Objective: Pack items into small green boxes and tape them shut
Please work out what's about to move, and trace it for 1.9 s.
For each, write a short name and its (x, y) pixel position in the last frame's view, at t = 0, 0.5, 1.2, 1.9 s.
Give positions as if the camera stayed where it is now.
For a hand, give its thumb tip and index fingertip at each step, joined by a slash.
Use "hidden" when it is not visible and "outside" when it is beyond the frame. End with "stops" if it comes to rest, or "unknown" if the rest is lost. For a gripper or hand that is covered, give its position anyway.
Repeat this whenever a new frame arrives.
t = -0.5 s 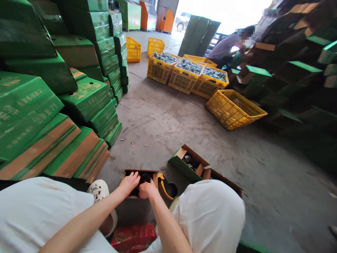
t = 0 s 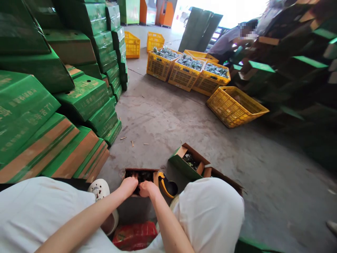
left hand: (133, 182)/(137, 178) (128, 167)/(131, 168) (126, 174)/(128, 164) (124, 179)/(131, 169)

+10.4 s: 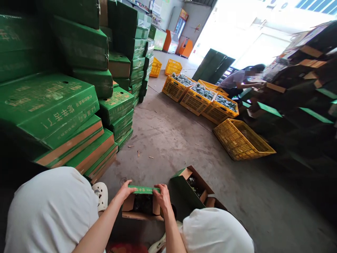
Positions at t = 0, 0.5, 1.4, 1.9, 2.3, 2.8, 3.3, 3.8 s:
small green printed box: (142, 203) (141, 201) (138, 197) (140, 202) (141, 198) (147, 189) stops
left hand: (134, 189)/(132, 180) (134, 189)/(130, 182) (133, 190)/(130, 178) (136, 214)/(143, 189) (132, 207)/(142, 186) (137, 196)/(145, 177) (137, 181)/(133, 170) (143, 195)/(144, 174)
right hand: (156, 189)/(156, 189) (153, 190)/(157, 191) (140, 206)/(143, 186) (142, 214)/(144, 185) (144, 214)/(144, 185) (146, 202)/(149, 175) stops

